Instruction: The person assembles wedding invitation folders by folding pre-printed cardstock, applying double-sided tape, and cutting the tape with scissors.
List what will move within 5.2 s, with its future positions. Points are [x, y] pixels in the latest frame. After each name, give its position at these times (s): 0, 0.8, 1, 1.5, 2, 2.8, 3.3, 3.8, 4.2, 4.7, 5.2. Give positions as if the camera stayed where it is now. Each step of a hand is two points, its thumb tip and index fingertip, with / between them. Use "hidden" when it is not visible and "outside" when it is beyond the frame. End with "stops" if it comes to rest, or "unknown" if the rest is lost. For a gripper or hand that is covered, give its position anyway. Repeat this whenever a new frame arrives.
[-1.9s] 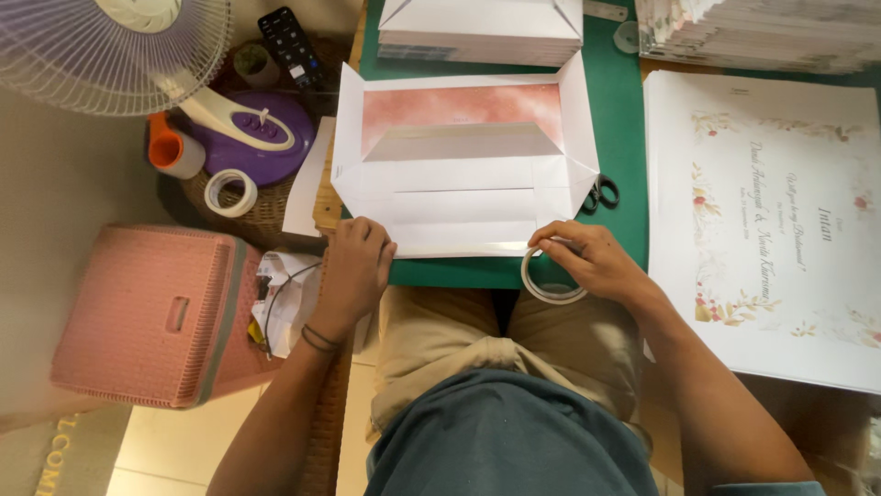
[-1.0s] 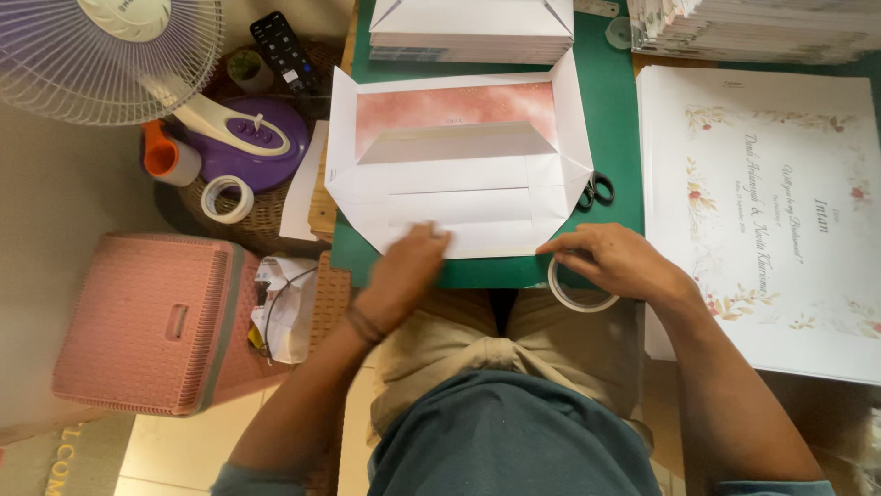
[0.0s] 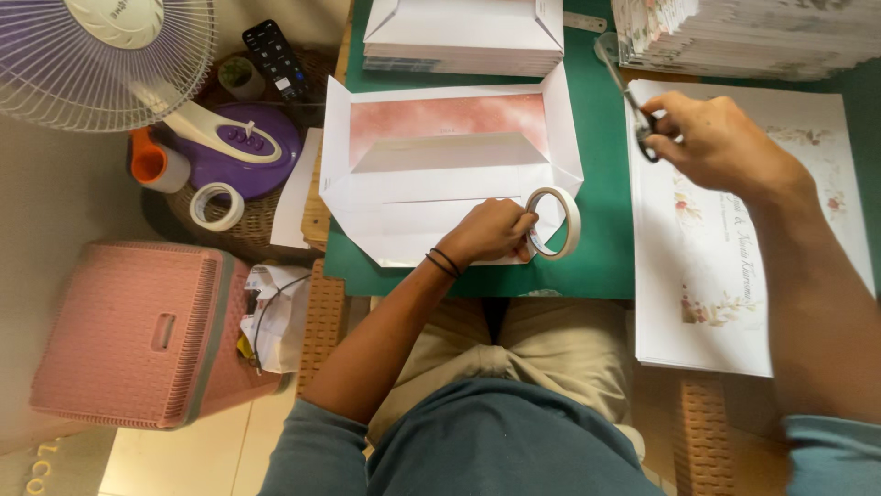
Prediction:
thin roll of double-sided tape: [552, 223] [534, 245] [562, 309] [547, 290] [595, 120] stops
black-handled scissors: [636, 113] [633, 138] [599, 148] [590, 167] stops
left hand: [533, 218]/[521, 245] [525, 221]/[523, 231] [541, 288]/[530, 278] [524, 266]/[520, 252] [400, 211]/[371, 168] [406, 221]/[373, 180] [404, 218]/[371, 180] [408, 222]/[377, 185] [391, 202]/[365, 163] [402, 198]/[375, 160] [399, 196]/[373, 159]
right hand: [645, 153]/[639, 127] [643, 176]/[644, 136] [596, 179]/[620, 152] [576, 192]/[578, 202] [586, 142]/[580, 110] [385, 158]/[384, 151] [384, 167]/[398, 153] [412, 143]/[415, 147] [642, 82]/[643, 81] [388, 278]/[377, 262] [384, 273]/[385, 263]

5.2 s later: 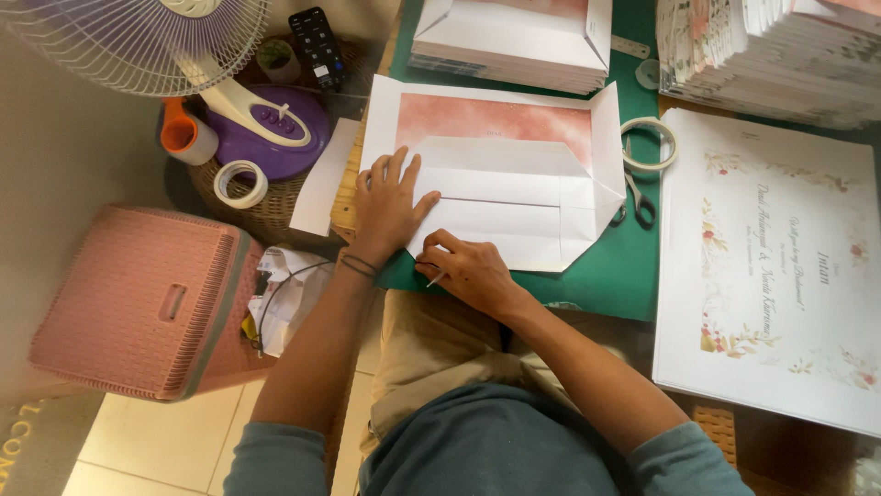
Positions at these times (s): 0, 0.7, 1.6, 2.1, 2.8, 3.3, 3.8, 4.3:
pink and white folder printed salsabila: [491, 176] [490, 177] [491, 176] [489, 174] [490, 172] [491, 188] stops
white cardstock strip: [324, 176] [324, 176] [324, 176] [324, 176] [324, 176] [342, 169] [347, 178] [336, 170]
left hand: [436, 197]/[415, 158] [434, 197]/[413, 158] [436, 198]/[413, 159] [435, 200]/[415, 161] [433, 198]/[413, 162] [346, 138]/[317, 108] [356, 136]/[338, 93] [325, 135]/[312, 125]
right hand: [419, 269]/[421, 259] [407, 261]/[421, 258] [428, 265]/[422, 259] [750, 298]/[740, 285] [567, 223]/[563, 197] [557, 222]/[561, 196] [557, 226]/[560, 204] [552, 228]/[556, 206]

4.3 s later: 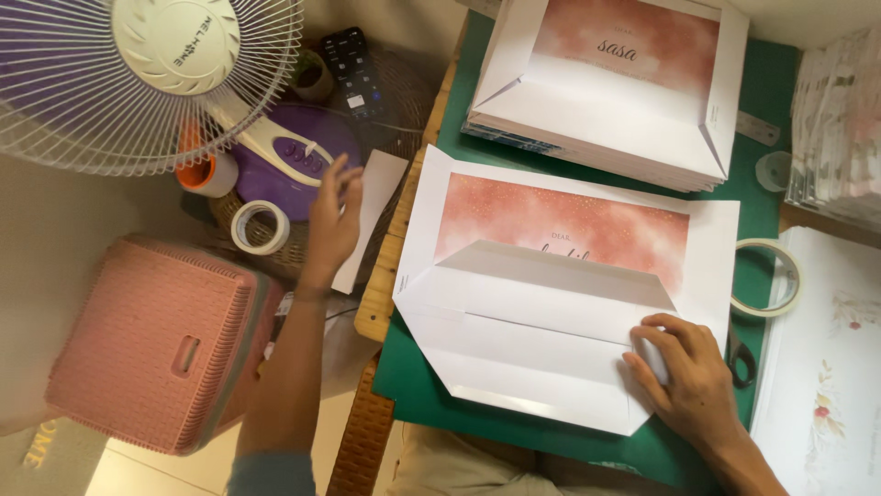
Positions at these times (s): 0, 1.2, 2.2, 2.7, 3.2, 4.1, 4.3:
white cardstock strip: [369, 220] [357, 218] [556, 332] [551, 326] stops
left hand: [358, 183]/[345, 159] [342, 282]/[325, 266] [452, 337]/[449, 305] [443, 335]/[444, 301] stops
right hand: [631, 355]/[642, 329] [633, 356]/[645, 335] [645, 376]/[645, 339] [643, 383]/[661, 347] [647, 378]/[663, 344] [654, 374]/[675, 343] [654, 375]/[672, 343]

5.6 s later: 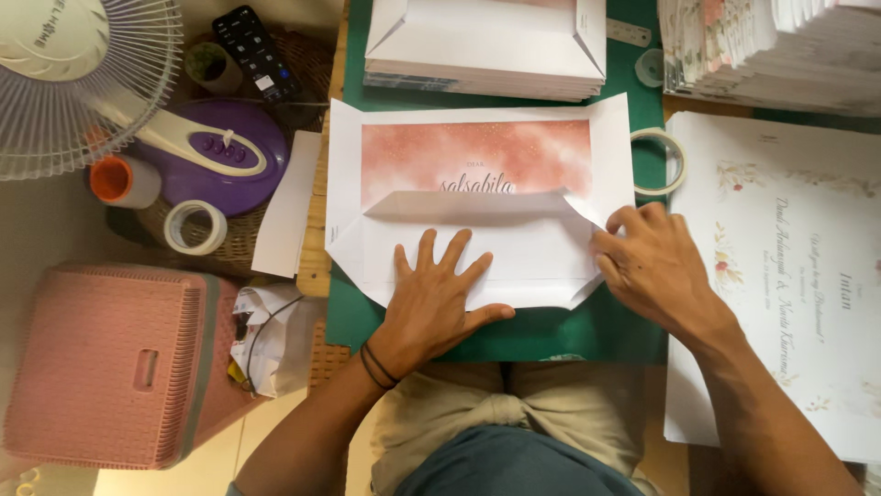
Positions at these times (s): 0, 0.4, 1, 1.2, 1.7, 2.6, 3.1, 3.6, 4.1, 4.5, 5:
pink and white folder printed salsabila: [476, 209] [465, 220] [472, 216] [473, 216] [473, 204] [451, 216] [796, 256] [807, 296] hidden hidden hidden
pink and white folder printed sasa: [487, 25] [487, 25] [487, 25] [487, 25] [487, 25] [487, 25] [487, 25] [487, 25] [465, 14] [454, 177] [442, 246]
white cardstock strip: [489, 251] [465, 249] [467, 242] [469, 241] hidden hidden hidden hidden hidden hidden hidden
left hand: [510, 315]/[483, 258] [433, 283]/[395, 245] [367, 266]/[368, 224] [381, 272]/[377, 256] [409, 268]/[392, 223] [428, 279]/[384, 225] [413, 271]/[386, 228] [425, 277]/[403, 231] [427, 278]/[410, 235] [426, 275]/[410, 228] [368, 320]/[329, 276]
right hand: [606, 261]/[588, 245] [434, 309]/[429, 287] [398, 297]/[438, 288] [403, 298]/[435, 286] [535, 272]/[550, 226] [468, 269]/[486, 205] [758, 275]/[781, 269] [520, 190]/[530, 133] [460, 162]/[471, 108] [452, 323]/[441, 264] [530, 340]/[544, 257]

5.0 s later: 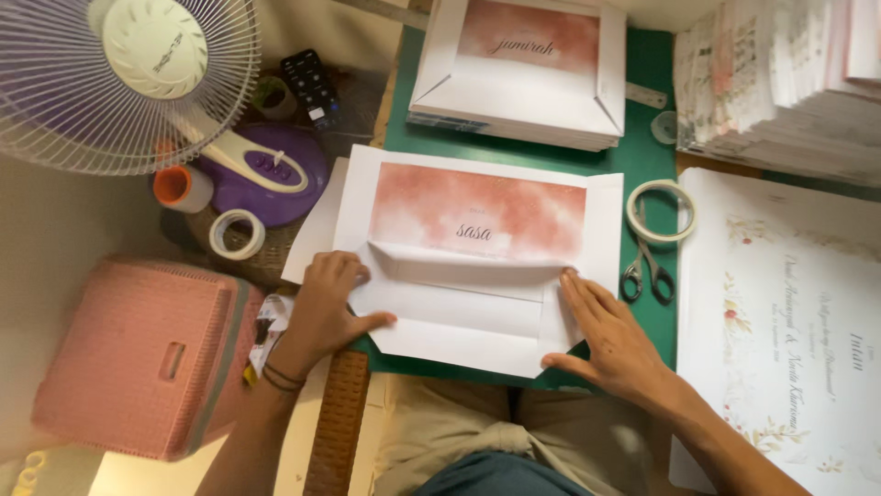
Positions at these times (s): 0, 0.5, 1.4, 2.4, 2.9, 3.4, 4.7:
pink and white folder printed sasa: [475, 259] [478, 273] [493, 301] [497, 308] [498, 307] [485, 309] [458, 301]
thin roll of double-sided tape: [661, 211] [645, 213] [554, 336] [596, 317] [643, 324] [598, 282] [539, 363]
left hand: [396, 323]/[365, 279] [403, 292]/[403, 253] [478, 349]/[489, 340] [422, 277]/[403, 281] [437, 262]/[435, 246] [561, 280]/[557, 279] [532, 350]/[536, 330]
right hand: [546, 358]/[565, 281] [635, 239]/[641, 227] [597, 366]/[583, 367] [591, 302]/[569, 297] [614, 306]/[594, 289] [634, 289]/[654, 277] [566, 382]/[561, 336]

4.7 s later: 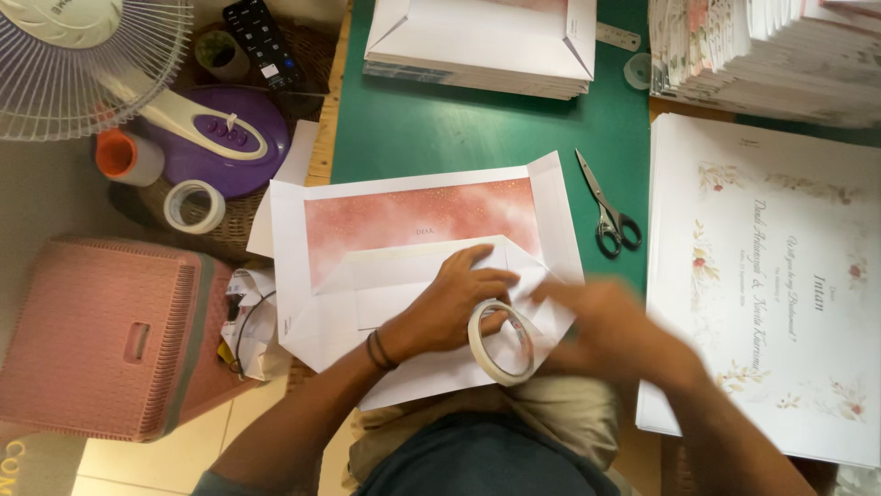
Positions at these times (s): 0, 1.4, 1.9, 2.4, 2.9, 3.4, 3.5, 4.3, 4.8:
pink and white folder printed sasa: [424, 276] [455, 201] [462, 204] [465, 202] [461, 200] [458, 195] [456, 198] [448, 200] [466, 215]
thin roll of double-sided tape: [502, 342] [557, 328] [580, 350] [574, 292] [576, 296] [569, 293] [570, 313] [644, 181] [627, 169]
black-handled scissors: [607, 211] [607, 211] [607, 211] [622, 229] [642, 242] [663, 224] [661, 196] [606, 222] [606, 222]
left hand: [506, 322]/[509, 300] [385, 305]/[369, 293] [532, 338]/[530, 305] [547, 280]/[545, 288] [551, 279]/[549, 282] [550, 277]/[544, 278] [551, 289]/[543, 286] [408, 239]/[377, 181] [419, 254]/[378, 201]
right hand: [539, 353]/[535, 306] [545, 311]/[533, 308] [561, 330]/[552, 303] [624, 248]/[631, 219] [668, 274]/[644, 230] [693, 255]/[668, 212] [676, 246]/[688, 200] [620, 215]/[626, 210] [394, 184]/[403, 188]

